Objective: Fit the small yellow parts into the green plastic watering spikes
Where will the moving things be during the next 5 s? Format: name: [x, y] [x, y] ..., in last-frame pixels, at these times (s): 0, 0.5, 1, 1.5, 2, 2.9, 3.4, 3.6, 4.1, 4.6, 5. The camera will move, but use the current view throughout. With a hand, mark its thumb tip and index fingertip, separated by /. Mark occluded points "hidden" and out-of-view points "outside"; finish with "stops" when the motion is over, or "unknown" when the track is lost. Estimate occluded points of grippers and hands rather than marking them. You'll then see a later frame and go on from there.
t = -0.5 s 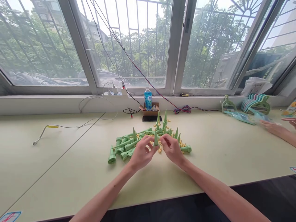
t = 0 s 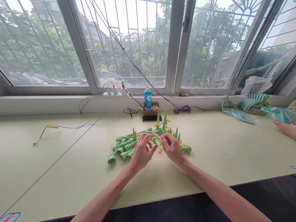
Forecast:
left hand: [155, 145]/[156, 139] [156, 138]/[157, 148] [161, 147]/[155, 148] [154, 147]/[160, 144] [154, 136]/[154, 148] [157, 146]/[160, 144] [158, 141]/[155, 142] [156, 139]/[157, 150] [161, 145]/[156, 150] [158, 146]/[159, 143] [157, 146]/[159, 142]

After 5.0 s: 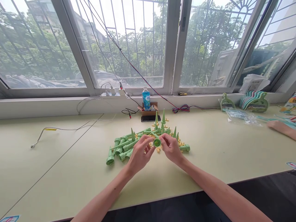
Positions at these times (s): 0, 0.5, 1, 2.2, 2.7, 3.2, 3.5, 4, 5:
left hand: [155, 146]/[158, 142] [154, 138]/[156, 150] [160, 148]/[157, 147] [156, 141]/[155, 149] [160, 148]/[157, 144] [154, 147]/[159, 145] [154, 139]/[152, 144] [158, 144]/[156, 146] [155, 141]/[155, 147]

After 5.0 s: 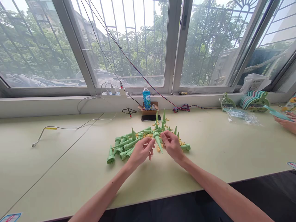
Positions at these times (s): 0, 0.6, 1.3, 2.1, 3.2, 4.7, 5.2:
left hand: [156, 140]/[155, 146] [160, 145]/[155, 148] [154, 147]/[160, 141] [156, 141]/[157, 145] [155, 144]/[159, 139] [153, 145]/[158, 140] [158, 141]/[159, 145]
right hand: [162, 134]/[162, 140] [159, 137]/[161, 143] [159, 137]/[161, 145] [159, 138]/[160, 143] [160, 135]/[161, 141] [159, 137]/[160, 143] [158, 139]/[159, 144]

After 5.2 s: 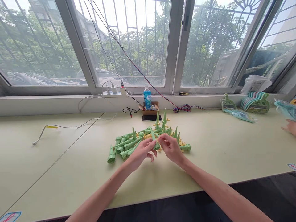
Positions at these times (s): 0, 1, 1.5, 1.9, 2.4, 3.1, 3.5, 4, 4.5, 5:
green plastic watering spike: [154, 139] [157, 142] [157, 144] [158, 146] [157, 145] [156, 143] [154, 140] [155, 142] stops
left hand: [158, 141]/[159, 145] [157, 145]/[160, 140] [157, 139]/[156, 149] [160, 145]/[154, 149] [154, 147]/[158, 145] [156, 140]/[156, 146] [158, 144]/[154, 147] [158, 147]/[158, 149] [156, 144]/[159, 139] [156, 138]/[156, 147]

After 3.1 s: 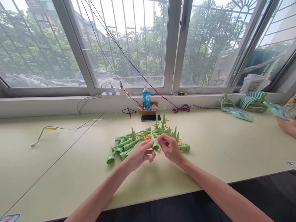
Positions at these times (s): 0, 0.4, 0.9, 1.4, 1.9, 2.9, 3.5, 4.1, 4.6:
left hand: [156, 141]/[156, 146] [157, 144]/[153, 147] [158, 147]/[157, 150] [156, 144]/[158, 140] [155, 138]/[156, 147] [156, 146]/[158, 143] [156, 140]/[157, 147] [158, 144]/[156, 149] [158, 146]/[159, 145]

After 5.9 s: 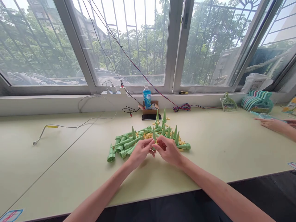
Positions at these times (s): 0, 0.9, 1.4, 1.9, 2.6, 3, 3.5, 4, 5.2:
green plastic watering spike: [154, 138] [153, 137] [153, 143] [151, 149] [151, 155] stops
left hand: [157, 141]/[158, 149] [156, 140]/[156, 145] [154, 145]/[153, 142] [152, 149]/[152, 146] [149, 138]/[148, 139] [151, 141]/[151, 141] [151, 141]/[151, 141] [152, 139]/[152, 143] [153, 139]/[153, 144]
right hand: [154, 145]/[159, 147] [154, 144]/[156, 145] [160, 138]/[160, 143] [160, 140]/[160, 146] [158, 144]/[160, 148] [157, 147]/[160, 149] [159, 145]/[161, 150] [157, 140]/[156, 142] [156, 140]/[155, 141]

